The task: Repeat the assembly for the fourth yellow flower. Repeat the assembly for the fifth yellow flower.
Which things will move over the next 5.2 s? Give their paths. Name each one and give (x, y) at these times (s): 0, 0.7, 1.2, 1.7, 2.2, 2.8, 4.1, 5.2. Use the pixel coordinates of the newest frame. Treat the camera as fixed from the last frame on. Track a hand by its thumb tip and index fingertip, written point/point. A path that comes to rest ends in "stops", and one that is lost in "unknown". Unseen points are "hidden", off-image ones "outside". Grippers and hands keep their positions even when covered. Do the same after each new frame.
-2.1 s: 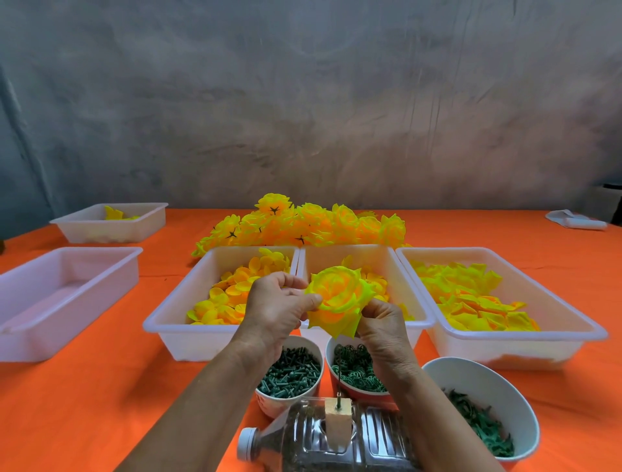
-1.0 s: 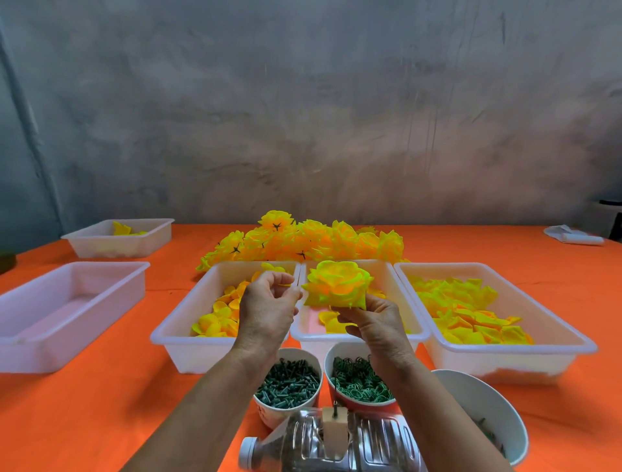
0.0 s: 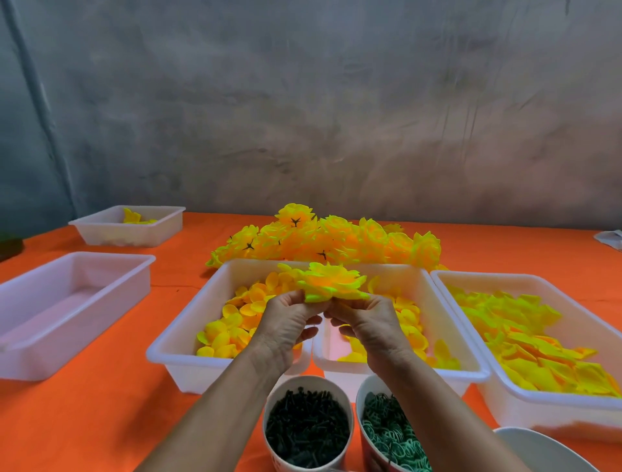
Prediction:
assembled yellow fabric flower: (330, 282) (293, 234) (262, 213) (267, 204) (255, 200) hidden hidden hidden
small yellow petal layer: hidden hidden hidden hidden hidden hidden (290, 291) (305, 289)
left hand: (332, 298)/(325, 298) (279, 311)/(280, 317) (276, 316)/(275, 318) (279, 315)/(278, 318) (279, 314)/(276, 319) (262, 309)/(263, 310) (288, 284)/(284, 280) (275, 300)/(272, 295)
right hand: (322, 304)/(325, 308) (288, 255)/(289, 253) (258, 234)/(261, 233) (265, 221)/(267, 220) (253, 219)/(252, 215) (277, 280)/(278, 282) (295, 281)/(298, 286) (314, 278)/(329, 283)

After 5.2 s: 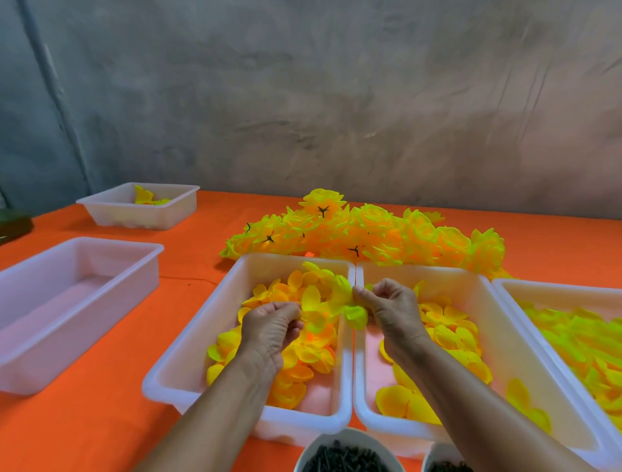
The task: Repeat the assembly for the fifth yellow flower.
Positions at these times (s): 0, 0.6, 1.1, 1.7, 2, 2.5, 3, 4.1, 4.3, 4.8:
small yellow petal layer: (340, 303) (374, 292) (388, 301) (405, 325) (412, 337) (401, 341) (302, 327) hidden hidden hidden
medium yellow petal layer: hidden hidden hidden hidden hidden hidden hidden (416, 373) (417, 356) (434, 346)
left hand: (301, 313)/(299, 308) (285, 312)/(277, 305) (392, 308)/(385, 310) (386, 323)/(391, 348) (390, 337)/(382, 361) (363, 345)/(370, 358) (285, 350)/(294, 347) (384, 312)/(382, 314) (383, 310)/(382, 315) (449, 355)/(428, 324)
right hand: (351, 288)/(371, 297) (373, 267)/(384, 277) (386, 278)/(400, 282) (399, 324)/(408, 324) (407, 336)/(414, 339) (410, 347)/(417, 348) (475, 367)/(472, 356) (418, 378)/(427, 368) (430, 359)/(429, 343) (427, 336)/(441, 331)

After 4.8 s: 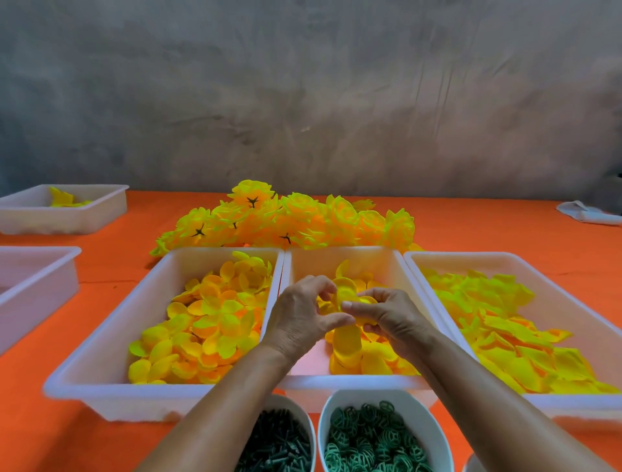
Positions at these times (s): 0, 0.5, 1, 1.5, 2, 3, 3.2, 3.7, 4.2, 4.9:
medium yellow petal layer: (343, 311) (343, 310) (309, 284) (316, 278) (334, 295) (349, 294) (351, 300) (346, 289) (334, 295) (322, 290)
left hand: (354, 317)/(337, 294) (344, 299)/(333, 298) (305, 285)/(300, 275) (309, 290)/(313, 275) (333, 297)/(315, 295) (334, 297)/(335, 296) (331, 294)/(323, 305) (327, 285)/(320, 304) (338, 296)/(331, 297) (323, 286)/(319, 282)
right hand: (337, 304)/(350, 298) (339, 291)/(343, 300) (354, 290)/(361, 288) (339, 325)/(333, 303) (347, 295)/(346, 295) (357, 282)/(365, 294) (357, 274)/(360, 295) (357, 284)/(369, 295) (345, 285)/(364, 304) (341, 297)/(344, 295)

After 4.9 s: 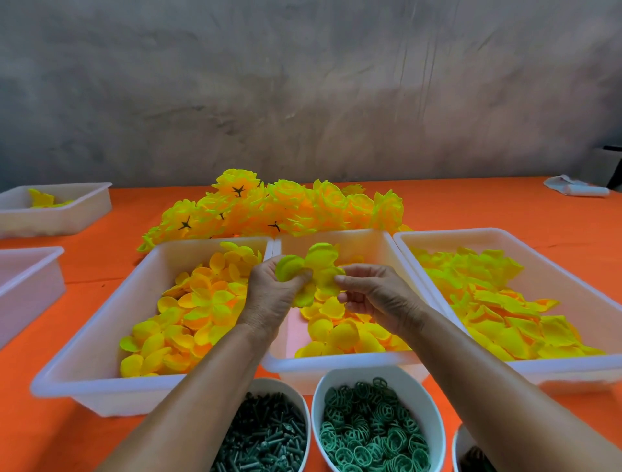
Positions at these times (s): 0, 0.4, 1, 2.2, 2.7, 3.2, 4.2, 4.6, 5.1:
large yellow petal layer: hidden hidden hidden hidden hidden (502, 268) (454, 250) (466, 253) (455, 263)
left hand: (312, 269)/(308, 266) (313, 264)/(311, 261) (343, 309)/(331, 283) (436, 262)/(429, 265) (436, 261)/(428, 267) (435, 262)/(428, 267) (469, 262)/(454, 251) (459, 245)/(453, 276) (451, 260)/(456, 275)
right hand: (331, 280)/(334, 278) (338, 274)/(354, 284) (437, 261)/(443, 262) (515, 264)/(512, 256) (498, 306)/(491, 291) (520, 271)/(519, 283) (458, 269)/(462, 270) (452, 275)/(479, 276) (459, 259)/(469, 269)

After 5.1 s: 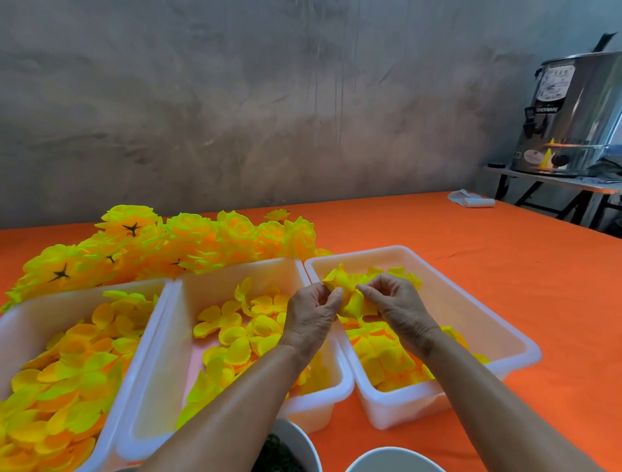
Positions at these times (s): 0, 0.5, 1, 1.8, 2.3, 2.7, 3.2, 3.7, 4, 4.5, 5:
large yellow petal layer: (350, 290) (347, 285) (358, 294) (364, 292) (372, 294) (403, 265) (381, 260) (374, 276) (358, 287) (351, 290) (347, 294)
left hand: (346, 288)/(350, 303) (337, 282)/(340, 300) (341, 297)/(336, 313) (353, 300)/(342, 317) (360, 310)/(346, 325) (369, 302)/(346, 319) (396, 326)/(376, 313) (363, 285)/(357, 285) (363, 294)/(348, 288) (351, 285)/(351, 289) (355, 296)/(352, 288)
right hand: (355, 284)/(363, 295) (367, 280)/(367, 279) (382, 278)/(379, 276) (387, 289)/(382, 292) (395, 295)/(387, 296) (406, 271)/(401, 280) (380, 266)/(387, 266) (363, 280)/(383, 285) (343, 308)/(371, 302) (344, 299)/(362, 294) (355, 296)/(350, 289)

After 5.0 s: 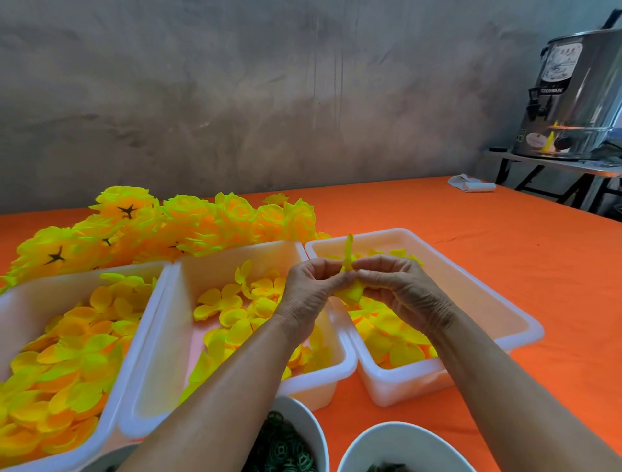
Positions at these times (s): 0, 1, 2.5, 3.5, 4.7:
large yellow petal layer: (350, 274) (374, 275) (370, 265) (367, 278) (393, 259)
left hand: (357, 276)/(354, 269) (325, 254)/(332, 255) (366, 282)/(355, 272) (369, 280)/(359, 283) (319, 258)/(317, 255)
right hand: (357, 276)/(353, 269) (380, 267)/(378, 264) (357, 269)/(381, 271) (378, 240)/(357, 277) (397, 262)/(400, 259)

